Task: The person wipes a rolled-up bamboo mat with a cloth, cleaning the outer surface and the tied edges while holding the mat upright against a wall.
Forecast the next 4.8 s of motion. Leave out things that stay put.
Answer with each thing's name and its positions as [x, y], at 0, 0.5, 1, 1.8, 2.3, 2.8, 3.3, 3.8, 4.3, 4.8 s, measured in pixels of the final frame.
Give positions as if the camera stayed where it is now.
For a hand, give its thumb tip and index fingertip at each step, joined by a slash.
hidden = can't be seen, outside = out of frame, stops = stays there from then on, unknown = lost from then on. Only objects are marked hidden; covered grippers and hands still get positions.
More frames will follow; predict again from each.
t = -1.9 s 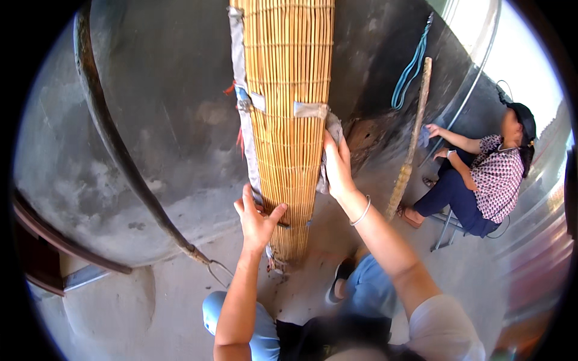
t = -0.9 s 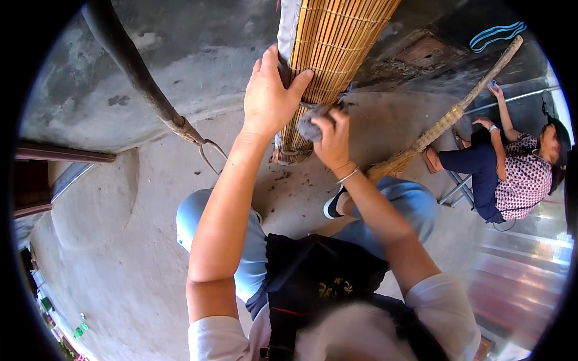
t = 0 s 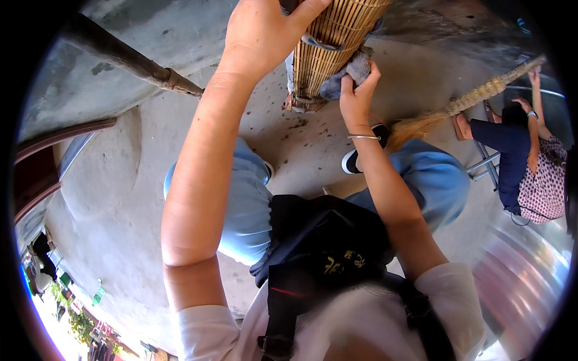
rolled bamboo mat: [334, 32] [343, 23] [351, 13] [359, 6] outside outside outside outside outside outside
grey wiping cloth: [349, 74] [333, 122] [323, 54] [313, 67] [321, 106] [337, 107] [392, 63] [361, 97] [337, 124] [340, 58]
left hand: outside outside outside outside outside [342, 12]/outside [343, 11]/outside [358, 13]/outside outside outside
right hand: [345, 73]/[367, 56] [332, 113]/[342, 101] [329, 72]/[320, 49] [316, 85]/[299, 62] [315, 121]/[308, 110] [349, 97]/[350, 96] [385, 64]/[390, 63] [348, 85]/[356, 80] [349, 116]/[356, 115] [335, 73]/[355, 55]

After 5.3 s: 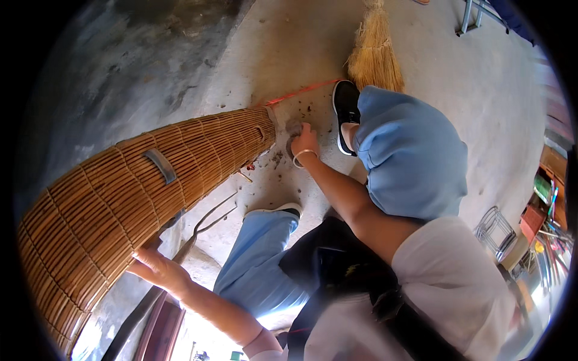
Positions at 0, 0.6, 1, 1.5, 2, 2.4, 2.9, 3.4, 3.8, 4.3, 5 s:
rolled bamboo mat: [113, 203] [103, 200] [105, 203] [108, 211] [107, 201] [102, 209] [98, 218] [65, 228] [59, 210] [50, 175] [35, 158]
grey wiping cloth: [295, 140] [288, 146] [291, 158] [276, 166] [266, 169] [281, 133] [261, 102] [146, 124] [237, 124] hidden [118, 282]
right hand: [295, 134]/[300, 121] [288, 132]/[298, 126] [280, 146]/[285, 141] [273, 148]/[278, 144] [261, 156]/[267, 151] [280, 114]/[290, 113] [268, 105]/[267, 91] [160, 136]/[143, 114] [228, 108]/[221, 86] unknown

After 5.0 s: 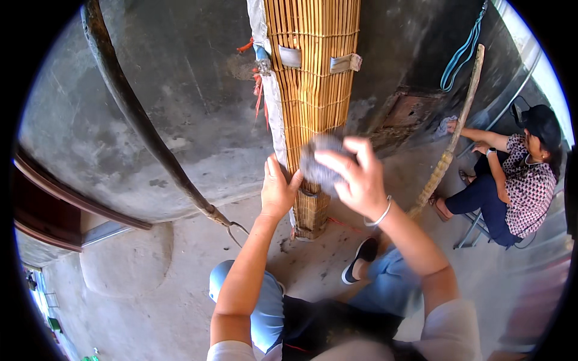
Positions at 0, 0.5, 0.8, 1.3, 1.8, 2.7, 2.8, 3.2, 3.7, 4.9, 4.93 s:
rolled bamboo mat: [312, 81] [318, 81] [323, 82] [329, 81] [333, 74] [326, 93] [326, 98] [320, 76] [323, 79] [318, 100] [316, 100]
grey wiping cloth: [323, 162] [296, 153] [314, 177] outside [322, 151] [282, 24] [292, 69] outside outside [315, 190] [315, 190]
left hand: [304, 169]/[280, 154] [301, 171]/[280, 154] [297, 184]/[282, 163] [302, 180]/[282, 162] [303, 183]/[284, 165] [302, 180]/[282, 164] [302, 180]/[282, 164] [301, 181]/[276, 158] [300, 183]/[275, 160] [284, 185]/[277, 164] [284, 185]/[277, 163]
right hand: [333, 170]/[320, 153] [299, 157]/[296, 142] [321, 179]/[311, 164] outside [326, 131]/[319, 117] [284, 13]/outside [292, 54]/[290, 36] unknown

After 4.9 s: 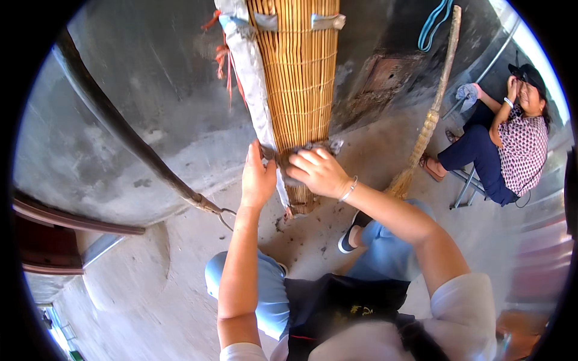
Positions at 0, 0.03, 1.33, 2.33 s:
left hand: [270, 158]/[259, 138] [270, 158]/[259, 137] [289, 160]/[308, 143] [314, 170]/[326, 156]
right hand: [299, 170]/[290, 164] [301, 170]/[291, 165] [355, 122]/[343, 121] [374, 117]/[367, 115]

